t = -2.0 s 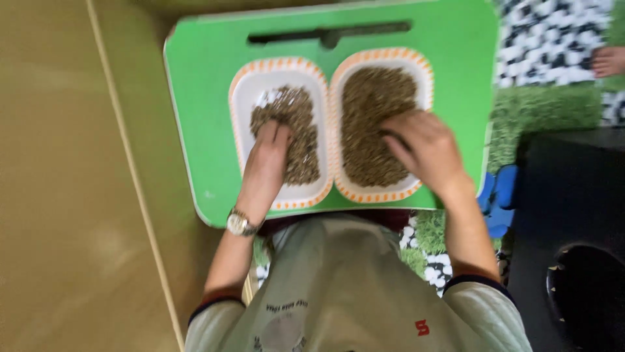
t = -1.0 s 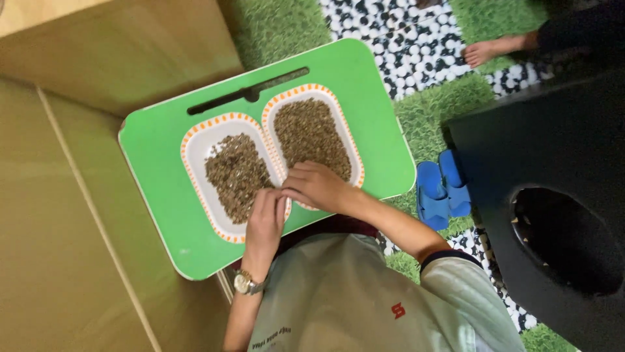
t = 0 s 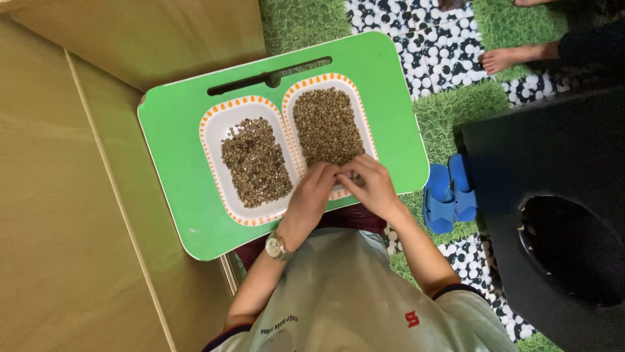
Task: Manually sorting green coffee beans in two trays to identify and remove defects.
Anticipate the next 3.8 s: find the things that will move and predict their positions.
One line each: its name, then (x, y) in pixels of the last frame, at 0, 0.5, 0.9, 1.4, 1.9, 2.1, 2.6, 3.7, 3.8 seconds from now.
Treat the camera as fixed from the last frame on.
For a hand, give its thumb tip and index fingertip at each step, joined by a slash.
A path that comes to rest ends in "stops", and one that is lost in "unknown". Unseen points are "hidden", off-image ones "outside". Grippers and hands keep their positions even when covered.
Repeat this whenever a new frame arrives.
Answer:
left hand: (333, 176)/(340, 173) (327, 182)/(339, 177) (259, 183)/(259, 174) (235, 178)/(234, 170) (235, 179)/(236, 176) (236, 179)/(237, 176) (239, 179)/(237, 179) (294, 184)/(293, 178) (259, 180)/(260, 175)
right hand: (339, 177)/(341, 174) (349, 176)/(351, 172) (288, 166)/(287, 159) (255, 168)/(251, 161) (250, 167)/(254, 165) (251, 167)/(253, 166) (307, 163)/(308, 158) (316, 173)/(316, 159) (314, 177)/(315, 161)

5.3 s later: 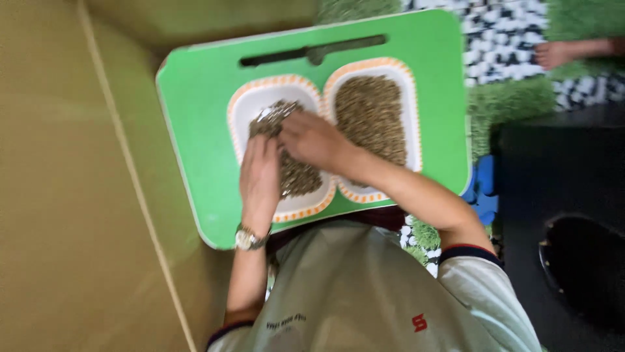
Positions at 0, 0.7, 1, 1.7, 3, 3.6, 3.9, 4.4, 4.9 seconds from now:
left hand: (283, 151)/(279, 149) (277, 147)/(278, 143) (270, 151)/(270, 143) (343, 180)/(334, 171) (288, 141)/(285, 142) (358, 154)/(366, 138) (343, 163)/(354, 150) (284, 161)/(284, 156) (278, 157)/(277, 149)
right hand: (282, 143)/(289, 140) (360, 139)/(370, 140) (364, 145)/(367, 141) (358, 163)/(355, 156) (345, 139)/(352, 134) (433, 59)/(424, 55) outside/(475, 7) outside/(470, 14) outside

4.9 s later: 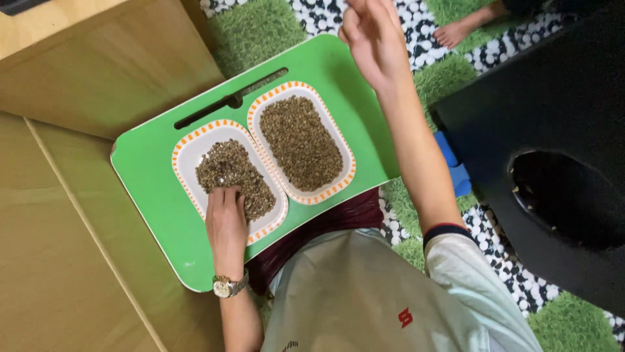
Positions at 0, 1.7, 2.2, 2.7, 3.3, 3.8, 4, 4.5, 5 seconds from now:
left hand: (241, 198)/(238, 191) (247, 213)/(246, 207) (244, 211)/(249, 206) (230, 215)/(226, 207) (222, 216)/(218, 204) (224, 218)/(216, 205) (223, 217)/(216, 203) (231, 215)/(220, 206) (270, 198)/(265, 188)

